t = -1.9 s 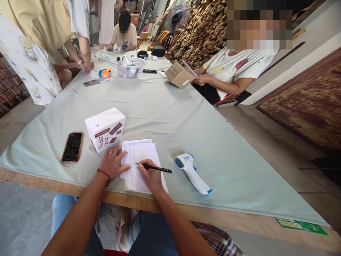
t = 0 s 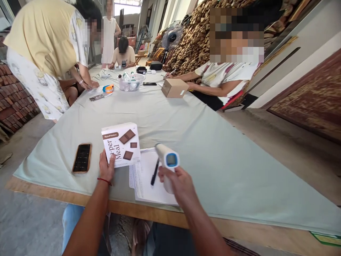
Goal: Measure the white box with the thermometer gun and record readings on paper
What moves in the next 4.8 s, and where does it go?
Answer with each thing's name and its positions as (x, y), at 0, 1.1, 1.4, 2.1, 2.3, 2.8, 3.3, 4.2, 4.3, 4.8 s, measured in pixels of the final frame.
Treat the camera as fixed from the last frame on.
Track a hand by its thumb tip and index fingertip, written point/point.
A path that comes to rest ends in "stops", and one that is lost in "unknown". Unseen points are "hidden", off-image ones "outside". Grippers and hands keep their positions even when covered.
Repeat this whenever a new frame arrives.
white Super Meal box: (121, 145) (122, 146) (122, 146) (122, 146) (122, 146) (122, 145) (106, 139) (110, 140) stops
white and blue thermometer gun: (169, 168) (133, 157) (133, 157) (133, 156) (133, 156) (138, 159) (193, 174) (193, 175) (193, 173) (198, 176)
left hand: (113, 155)/(111, 150) (115, 155)/(111, 149) (115, 155)/(112, 149) (116, 155)/(112, 150) (116, 155)/(112, 150) (115, 155)/(111, 149) (110, 152)/(90, 146) (135, 170)/(133, 158) (137, 175)/(134, 160) (139, 181)/(135, 163)
right hand: (161, 167)/(163, 170) (127, 154)/(130, 163) (127, 154)/(130, 162) (127, 154)/(130, 163) (127, 155)/(130, 163) (130, 156)/(134, 165) (179, 171)/(177, 176) (184, 176)/(190, 171) (187, 175)/(192, 170) (177, 168)/(172, 160)

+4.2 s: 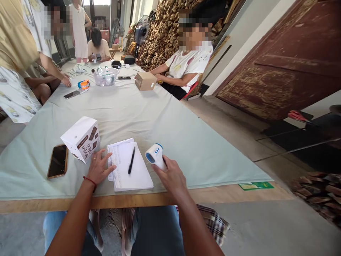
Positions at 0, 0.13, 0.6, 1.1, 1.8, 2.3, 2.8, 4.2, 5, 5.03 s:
black pen: (132, 161) (132, 161) (132, 161) (127, 164) (138, 164) (134, 166) stops
left hand: (114, 166)/(111, 154) (116, 170)/(112, 156) (118, 175)/(114, 158) stops
right hand: (154, 163)/(159, 157) (157, 161)/(161, 156) (149, 157)/(145, 150) (137, 156)/(134, 159) (127, 164)/(127, 163) (125, 167)/(126, 168) stops

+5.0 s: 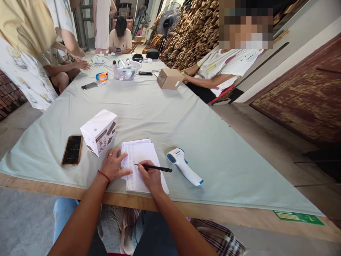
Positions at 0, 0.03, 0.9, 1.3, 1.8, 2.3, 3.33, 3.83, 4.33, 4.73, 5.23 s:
white Super Meal box: (100, 132) (100, 132) (100, 132) (100, 132) (100, 132) (100, 132) (100, 132) (100, 132) (105, 135) (110, 137) (117, 142)
white and blue thermometer gun: (183, 166) (183, 166) (183, 166) (183, 166) (183, 166) (183, 166) (183, 166) (183, 166) (178, 162) (179, 155) (132, 161)
black pen: (155, 167) (154, 167) (155, 168) (155, 168) (177, 172) (161, 170) (159, 170) (155, 168) (149, 162) stops
left hand: (131, 174)/(127, 156) (131, 173)/(127, 156) (131, 174)/(127, 156) (131, 174)/(127, 156) (131, 174)/(127, 156) (131, 173)/(127, 155) (131, 174)/(127, 156) (111, 154)/(108, 153) unknown
right hand: (140, 165)/(139, 166) (140, 165)/(139, 166) (140, 165)/(140, 166) (140, 165)/(140, 167) (152, 160)/(152, 160) (141, 164)/(140, 166) (142, 165)/(141, 167) (155, 159)/(146, 152) (172, 163)/(180, 158) (173, 159)/(178, 152) (126, 158)/(124, 159)

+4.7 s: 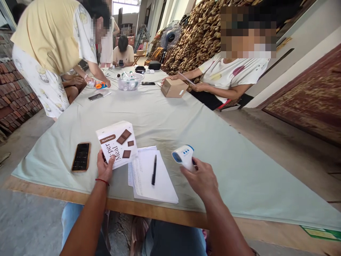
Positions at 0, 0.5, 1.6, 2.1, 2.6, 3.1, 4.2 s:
white Super Meal box: (117, 144) (124, 149) (124, 148) (124, 148) (124, 148) (124, 148) (109, 139)
white and blue thermometer gun: (188, 162) (140, 166) (136, 161) (136, 161) (135, 162) (147, 168) (181, 165)
left hand: (113, 155)/(106, 148) (114, 155)/(113, 149) (117, 156)/(114, 149) (117, 156)/(114, 149) (117, 156)/(114, 149) (116, 156)/(113, 149) (138, 176)/(139, 164)
right hand: (182, 166)/(187, 159) (134, 164)/(132, 165) (128, 159)/(129, 165) (128, 159)/(128, 164) (128, 159)/(130, 165) (137, 166)/(139, 171) (177, 167)/(182, 161)

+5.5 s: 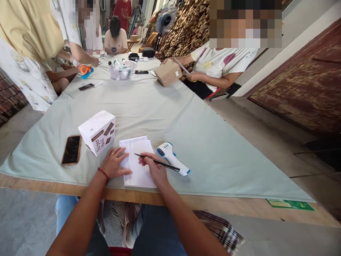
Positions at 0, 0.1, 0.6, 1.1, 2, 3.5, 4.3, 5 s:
black pen: (158, 162) (157, 163) (154, 166) (152, 162) (148, 164) stops
left hand: (131, 174)/(130, 155) (131, 174)/(130, 155) (130, 169)/(129, 155) (130, 170)/(128, 155) (129, 168)/(128, 155) (127, 164)/(128, 155) stops
right hand: (144, 157)/(142, 156) (141, 158)/(141, 158) (138, 164)/(137, 164) stops

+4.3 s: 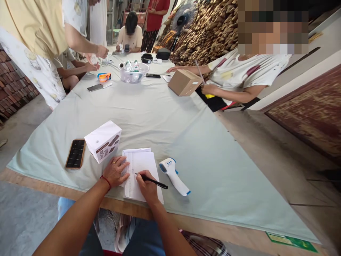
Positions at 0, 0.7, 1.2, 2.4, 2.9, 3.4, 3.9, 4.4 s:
white Super Meal box: (104, 142) (104, 142) (104, 142) (101, 142) (105, 149) stops
white and blue thermometer gun: (174, 176) (174, 176) (174, 176) (138, 179) (121, 179) (116, 173) stops
black pen: (152, 181) (151, 181) (149, 184) (134, 172) stops
left hand: (129, 175)/(130, 165) (129, 175)/(130, 165) (128, 175)/(129, 165) (102, 155)/(90, 145) (98, 159)/(94, 150) unknown
right hand: (138, 175)/(139, 178) (138, 176)/(138, 179) (140, 172)/(137, 169) (134, 178)/(133, 169) (117, 179)/(118, 184) (112, 173)/(114, 179) stops

